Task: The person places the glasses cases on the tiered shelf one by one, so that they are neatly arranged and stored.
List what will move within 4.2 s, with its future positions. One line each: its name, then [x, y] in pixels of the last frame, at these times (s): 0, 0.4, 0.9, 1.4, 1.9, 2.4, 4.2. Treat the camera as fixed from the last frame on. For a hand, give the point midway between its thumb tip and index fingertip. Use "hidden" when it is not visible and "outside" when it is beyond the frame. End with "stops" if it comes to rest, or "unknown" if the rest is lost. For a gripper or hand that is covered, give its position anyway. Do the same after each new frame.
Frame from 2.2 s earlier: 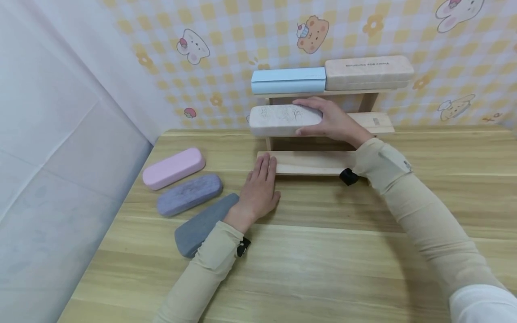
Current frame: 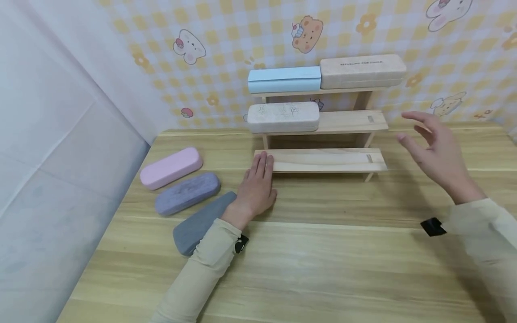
right hand: [396, 125] [382, 147] [371, 153] [369, 154] unknown

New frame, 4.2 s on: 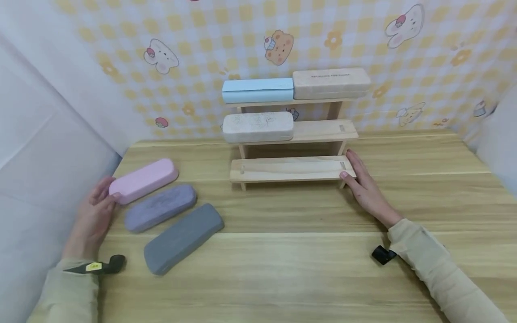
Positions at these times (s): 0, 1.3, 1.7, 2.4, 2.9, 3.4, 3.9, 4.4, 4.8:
pink glasses case: [144, 180] [146, 180] [146, 180] [141, 180] [136, 175] [141, 166] [162, 160] [191, 161] [210, 155]
left hand: [110, 184] [118, 187] [120, 190] [115, 188] [108, 185] [112, 178] [128, 169] [156, 170] [175, 160]

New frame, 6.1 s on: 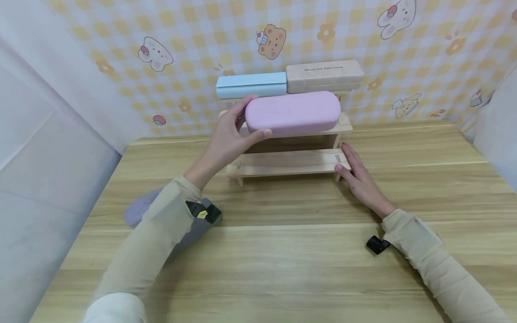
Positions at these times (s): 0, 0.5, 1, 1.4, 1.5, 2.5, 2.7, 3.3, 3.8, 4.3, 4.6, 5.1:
pink glasses case: [292, 113] [310, 110] [318, 114] [321, 112] [323, 113] [325, 113] stops
left hand: [262, 113] [281, 109] [293, 110] [297, 107] [298, 107] [303, 108] [304, 110] [303, 108] [301, 118] stops

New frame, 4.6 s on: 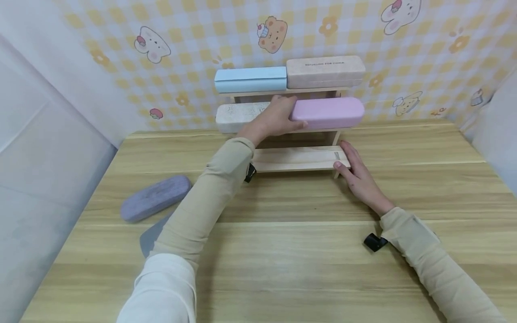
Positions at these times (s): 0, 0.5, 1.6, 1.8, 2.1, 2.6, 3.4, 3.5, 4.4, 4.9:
left hand: [300, 115] [301, 114] [301, 136] [301, 149] [299, 146] [281, 163] [130, 181] [129, 183] [124, 198] [133, 205]

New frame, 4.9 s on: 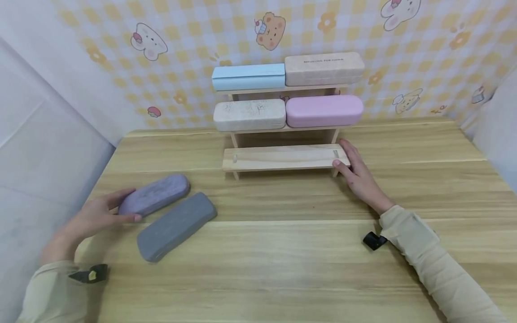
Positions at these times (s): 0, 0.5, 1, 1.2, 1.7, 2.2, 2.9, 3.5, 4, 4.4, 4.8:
purple glasses case: [154, 196] [155, 196] [144, 187] [145, 184] [159, 171] [192, 158] [229, 150] [252, 149] [249, 153] stops
left hand: [131, 203] [134, 203] [122, 195] [122, 192] [136, 178] [168, 166] [207, 154] [231, 150] [231, 153] stops

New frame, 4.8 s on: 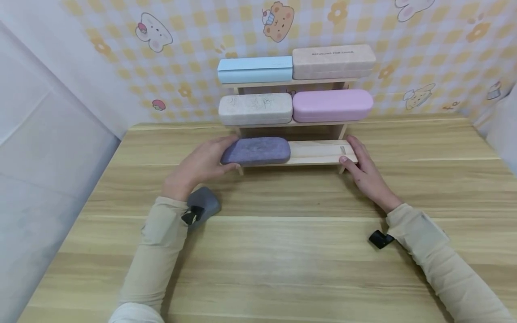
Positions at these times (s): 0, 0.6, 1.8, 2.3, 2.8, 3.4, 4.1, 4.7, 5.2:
gray glasses case: [201, 209] [201, 209] [201, 209] [201, 209] [201, 209] [185, 219] [192, 220] [189, 220] [189, 214]
left hand: [237, 152] [239, 150] [201, 149] [136, 209] [117, 232] [154, 232] [161, 232] [156, 230] [156, 225]

